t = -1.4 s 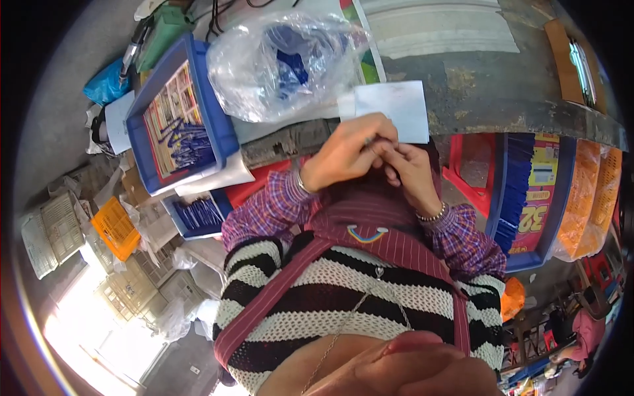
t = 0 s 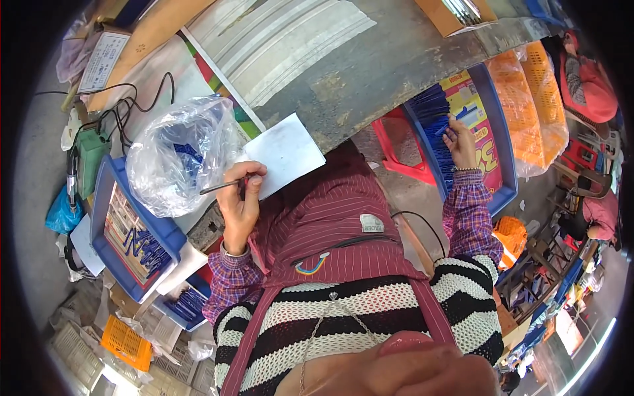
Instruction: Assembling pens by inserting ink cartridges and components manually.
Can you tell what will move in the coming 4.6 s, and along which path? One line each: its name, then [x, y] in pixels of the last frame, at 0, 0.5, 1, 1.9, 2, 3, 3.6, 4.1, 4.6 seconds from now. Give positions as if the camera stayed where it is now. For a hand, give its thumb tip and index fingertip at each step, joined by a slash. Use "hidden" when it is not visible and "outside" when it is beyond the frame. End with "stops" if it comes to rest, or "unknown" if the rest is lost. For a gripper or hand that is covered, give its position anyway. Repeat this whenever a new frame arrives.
red-handled metal screwdriver: [228, 184] [228, 181] [255, 159] [194, 219] [191, 220] [150, 223] [208, 244] [206, 186] [209, 145]
blue plastic pen barrel: hidden hidden hidden hidden hidden hidden [200, 248] [310, 184] [306, 190]
left hand: [258, 175]/[255, 167] [257, 173]/[253, 164] [268, 169]/[266, 156] [189, 215]/[188, 209] [174, 217]/[172, 209] [156, 235]/[148, 224] [188, 237]/[184, 231] [197, 167]/[197, 152] [199, 158]/[199, 148]
right hand: [451, 119]/[446, 114] [437, 108]/[433, 104] [451, 109]/[450, 103] [427, 121]/[421, 109] [419, 125]/[411, 114] [319, 207]/[309, 210] [292, 208]/[278, 210] [307, 179]/[297, 186] [311, 195]/[300, 192]

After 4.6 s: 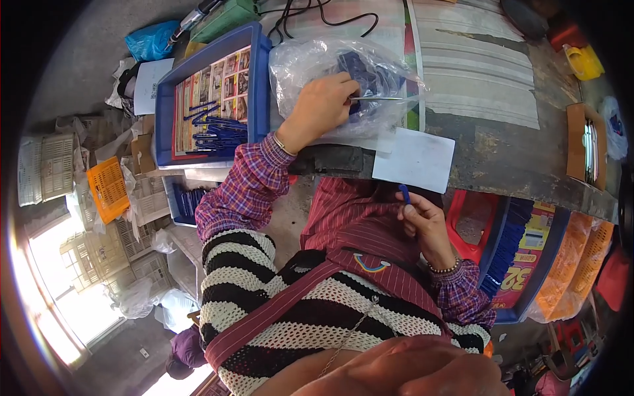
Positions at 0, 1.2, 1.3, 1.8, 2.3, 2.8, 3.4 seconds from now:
red-handled metal screwdriver: [365, 98] [328, 71] [327, 70] [381, 119] [413, 171] [413, 172] [403, 154]
blue plastic pen barrel: [406, 199] [406, 180] stops
left hand: [347, 100]/[354, 92] [350, 94]/[356, 88] [350, 93]/[356, 85] [383, 150]/[389, 144] [397, 174]/[401, 170] [398, 175]/[403, 171] [397, 171]/[405, 165]
right hand: [408, 206]/[399, 196] [406, 191]/[396, 186] [406, 191]/[396, 186] [403, 190]/[394, 186] stops

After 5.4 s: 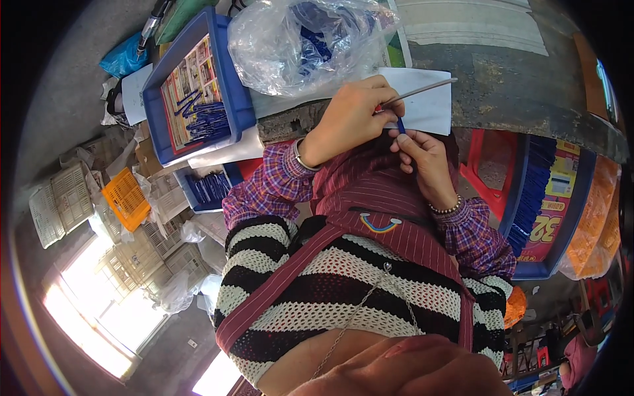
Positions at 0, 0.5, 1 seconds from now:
red-handled metal screwdriver: [401, 97] [404, 102] [418, 123]

